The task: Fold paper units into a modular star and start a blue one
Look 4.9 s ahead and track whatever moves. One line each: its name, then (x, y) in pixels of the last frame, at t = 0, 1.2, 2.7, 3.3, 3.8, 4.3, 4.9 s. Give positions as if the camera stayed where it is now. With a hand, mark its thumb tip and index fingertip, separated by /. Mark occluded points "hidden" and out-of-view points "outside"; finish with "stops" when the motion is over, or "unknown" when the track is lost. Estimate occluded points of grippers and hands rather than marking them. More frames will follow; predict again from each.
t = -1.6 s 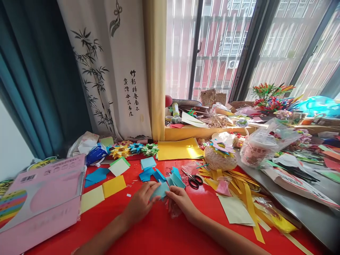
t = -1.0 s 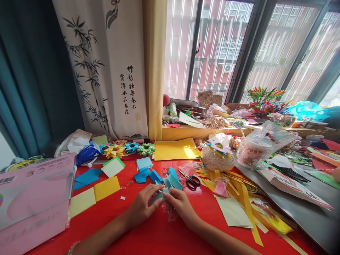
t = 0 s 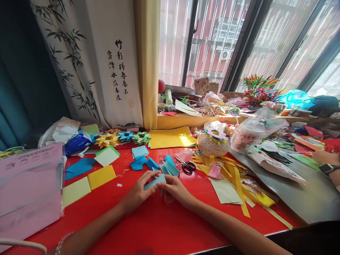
light blue origami paper: (155, 182) (157, 186) (164, 193) (165, 193) (165, 191) (163, 193) (164, 187)
left hand: (158, 184)/(162, 173) (152, 175)/(150, 179) (155, 196)/(160, 193) (155, 198)/(160, 195) (157, 195)/(161, 193) (159, 182)/(157, 187) (159, 182)/(156, 188)
right hand: (159, 181)/(159, 187) (162, 178)/(160, 185) (163, 179)/(163, 188) (163, 179)/(162, 187) (163, 181)/(162, 174) stops

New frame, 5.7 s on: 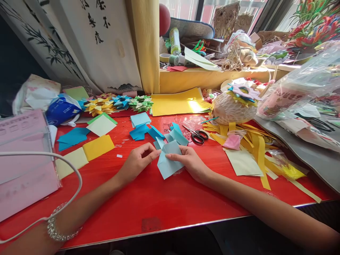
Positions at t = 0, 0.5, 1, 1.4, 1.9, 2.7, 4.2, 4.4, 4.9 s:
light blue origami paper: (170, 160) (166, 168) (169, 165) (169, 164) (169, 165) (169, 167) (167, 175) (167, 176) (166, 172)
left hand: (160, 152)/(155, 159) (160, 154)/(160, 160) (160, 153)/(161, 158) (159, 151)/(161, 155) (159, 151)/(160, 156) (160, 151)/(159, 160) (162, 157)/(161, 163) (160, 153)/(159, 163) (161, 153)/(159, 161)
right hand: (169, 155)/(166, 154) (167, 157)/(164, 161) (170, 153)/(164, 157) (172, 152)/(163, 148) (173, 153)/(163, 149) (173, 154)/(163, 154) (164, 161)/(169, 170) (164, 162)/(172, 171) (166, 158)/(173, 167)

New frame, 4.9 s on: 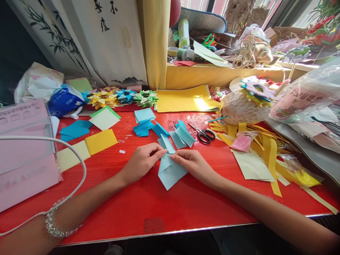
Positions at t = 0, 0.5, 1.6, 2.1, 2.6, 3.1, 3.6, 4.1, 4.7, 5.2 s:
light blue origami paper: (172, 171) (175, 147) (172, 154) (172, 152) (173, 151) (173, 153) (173, 153) (173, 152) (174, 151) (177, 149)
left hand: (167, 151)/(164, 159) (166, 150)/(162, 155) (168, 155)/(171, 158) (168, 154)/(169, 158) (169, 151)/(166, 154) (169, 154)/(165, 158) (169, 154)/(166, 158) (169, 155)/(167, 158) (170, 159)/(171, 154) (172, 157)/(169, 141)
right hand: (172, 156)/(179, 166) (177, 147)/(177, 138) (172, 159)/(170, 143) (174, 157)/(173, 144) (174, 156)/(174, 145) (174, 158)/(173, 145) (174, 158)/(174, 145) (174, 158)/(174, 145) (173, 156)/(174, 144) (176, 152)/(178, 139)

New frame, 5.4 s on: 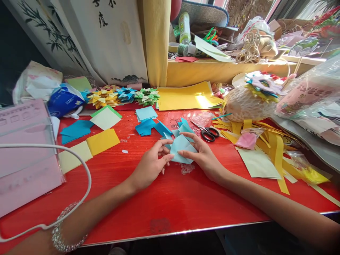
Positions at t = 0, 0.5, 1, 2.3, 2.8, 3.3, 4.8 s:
light blue origami paper: (182, 149) (180, 156) (181, 149) (178, 157) (179, 157) (176, 161) (176, 162)
left hand: (174, 154)/(174, 143) (173, 149)/(169, 162) (174, 152)/(169, 162) (170, 148)/(169, 158) (168, 147)/(169, 156) (169, 146)/(169, 155) (170, 148)/(166, 160)
right hand: (181, 151)/(181, 135) (179, 159)/(176, 137) (180, 153)/(176, 150) (181, 149)/(182, 152) (186, 151)/(175, 142) (184, 155)/(173, 151) (183, 155)/(170, 154)

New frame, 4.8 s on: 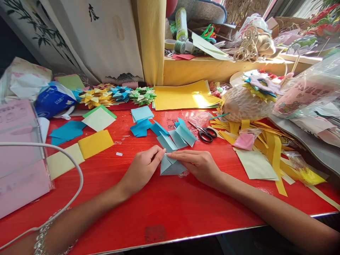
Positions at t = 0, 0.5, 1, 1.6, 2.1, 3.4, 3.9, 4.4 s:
light blue origami paper: (172, 166) (171, 166) (172, 170) (172, 170) (172, 169) (174, 142) (170, 151) (171, 158)
left hand: (166, 151)/(161, 163) (165, 151)/(166, 159) (168, 155)/(167, 162) (167, 154)/(166, 161) (168, 154)/(167, 161) (165, 149)/(164, 153) (168, 153)/(166, 156) (167, 151)/(166, 150)
right hand: (180, 158)/(165, 157) (176, 160)/(166, 153) (172, 161)/(171, 171) (172, 160)/(167, 168) (173, 157)/(177, 170) (176, 150)/(176, 154) (173, 155)/(175, 161) (178, 150)/(173, 147)

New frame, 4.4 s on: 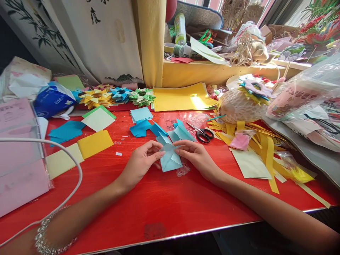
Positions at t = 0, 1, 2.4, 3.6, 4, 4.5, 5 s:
light blue origami paper: (170, 157) (171, 158) (170, 155) (170, 152) (169, 154) (162, 172) (173, 156)
left hand: (166, 151)/(165, 149) (166, 150)/(167, 147) (165, 151)/(164, 149) (166, 153)/(160, 159) (168, 158)/(168, 150) (169, 158)/(163, 165) (164, 151)/(160, 159)
right hand: (177, 150)/(171, 147) (176, 151)/(170, 147) (175, 154)/(169, 151) (172, 155)/(168, 162) (170, 160)/(167, 166) (168, 171)/(171, 176) (177, 150)/(180, 159)

